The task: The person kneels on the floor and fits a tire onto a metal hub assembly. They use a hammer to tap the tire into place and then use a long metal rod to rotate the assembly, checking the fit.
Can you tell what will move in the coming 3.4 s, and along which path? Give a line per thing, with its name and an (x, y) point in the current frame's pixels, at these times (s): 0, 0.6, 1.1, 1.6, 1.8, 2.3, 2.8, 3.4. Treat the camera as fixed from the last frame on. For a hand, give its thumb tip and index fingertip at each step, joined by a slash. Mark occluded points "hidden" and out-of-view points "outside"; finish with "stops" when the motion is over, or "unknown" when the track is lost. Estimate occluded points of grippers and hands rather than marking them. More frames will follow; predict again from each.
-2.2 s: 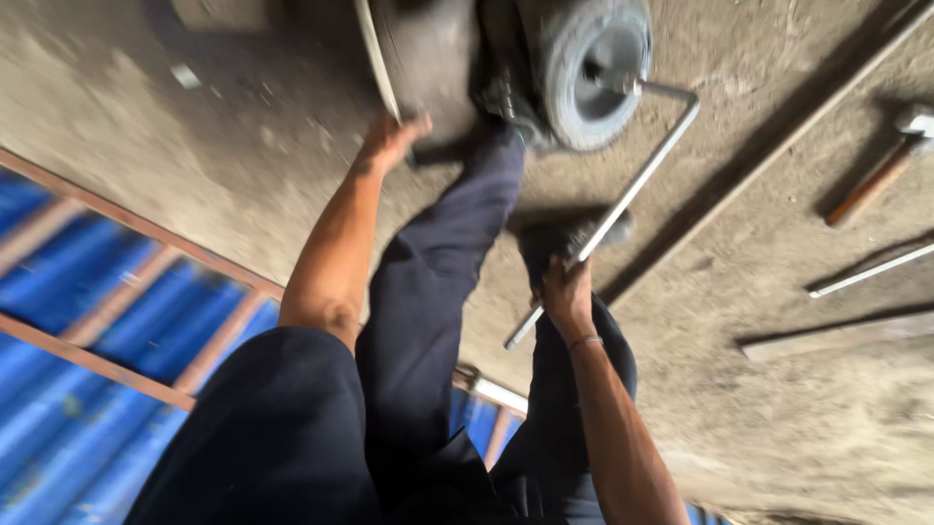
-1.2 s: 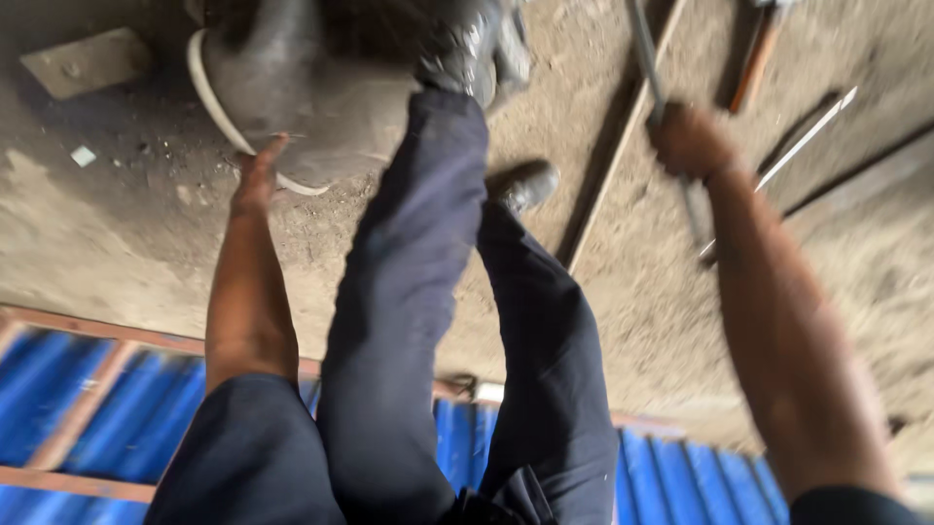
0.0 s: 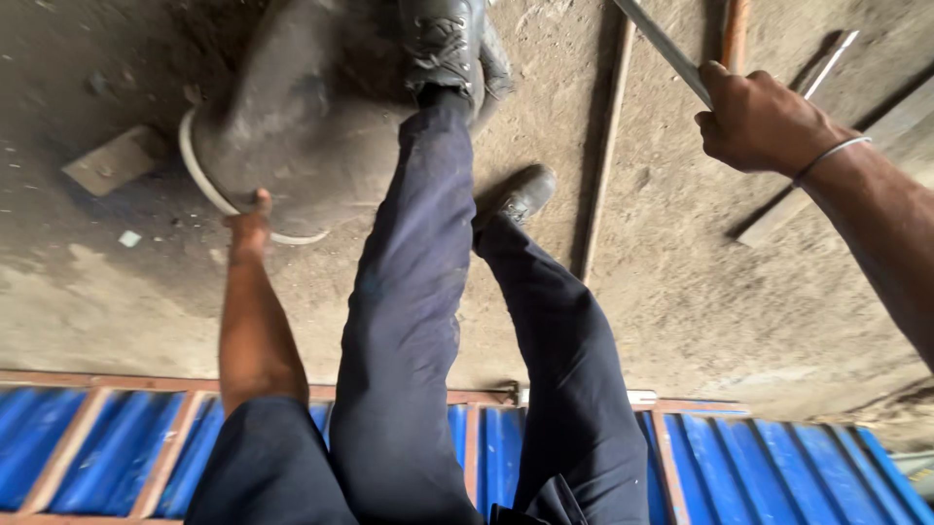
grey rubber air-spring bellows with tire-like end: (328, 117) (299, 77) (362, 6) stops
L-shaped socket wrench: (664, 51) (648, 96) (650, 94) (556, 41) (493, 30) (474, 20) (484, 33) outside
left hand: (263, 186)/(219, 213) (266, 140)/(186, 118) outside outside outside outside outside outside
right hand: (706, 116)/(711, 80) (669, 137)/(672, 115) (679, 150)/(676, 121) (578, 157)/(586, 121) (497, 172)/(522, 131) (456, 138)/(477, 146) (552, 224)/(523, 207) (625, 199)/(586, 199)

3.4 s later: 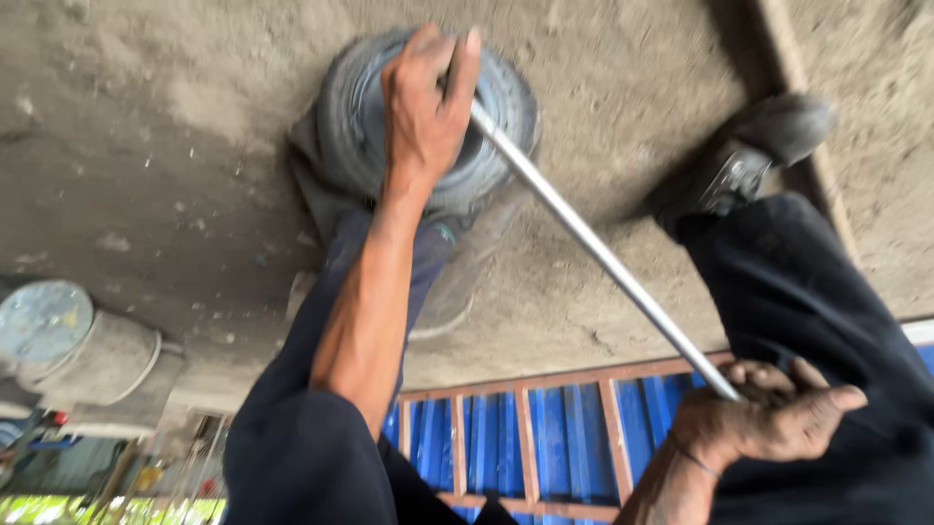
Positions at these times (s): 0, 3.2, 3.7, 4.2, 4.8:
L-shaped socket wrench: (584, 233) (687, 130) (710, 139) (609, 219) (502, 178)
left hand: (475, 36)/(453, 72) (468, 128)/(470, 139) (463, 151)/(459, 166) (420, 324)/(388, 290) (584, 472)/(577, 447)
right hand: (858, 407)/(796, 372) outside outside outside/(922, 309) (626, 398)/(710, 396)

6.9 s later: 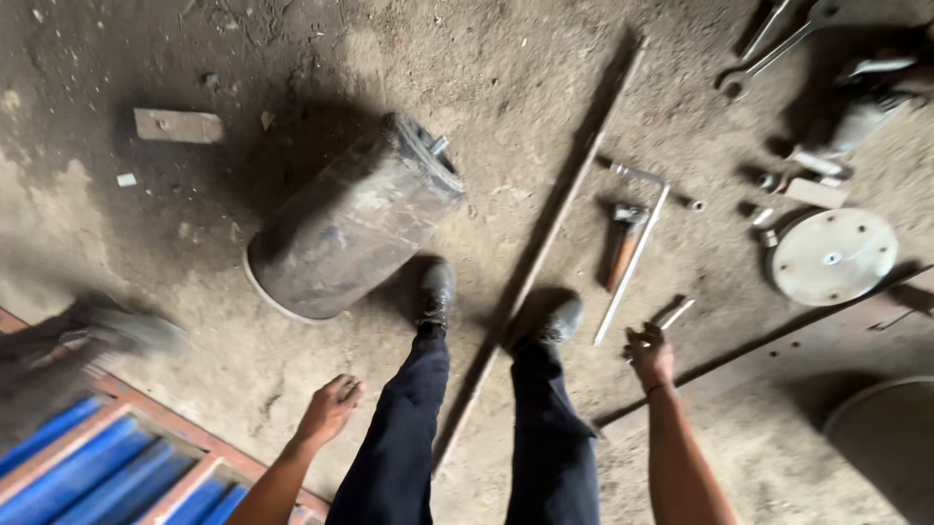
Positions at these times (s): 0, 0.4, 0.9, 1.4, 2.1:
left hand: (362, 388)/(358, 384) (459, 355)/(460, 348) (457, 299)/(461, 291) (455, 326)/(460, 316) (337, 376)/(338, 348)
right hand: (629, 328)/(642, 321) (641, 320)/(647, 319) (530, 309)/(533, 304) (474, 360)/(480, 348) (494, 372)/(508, 333)

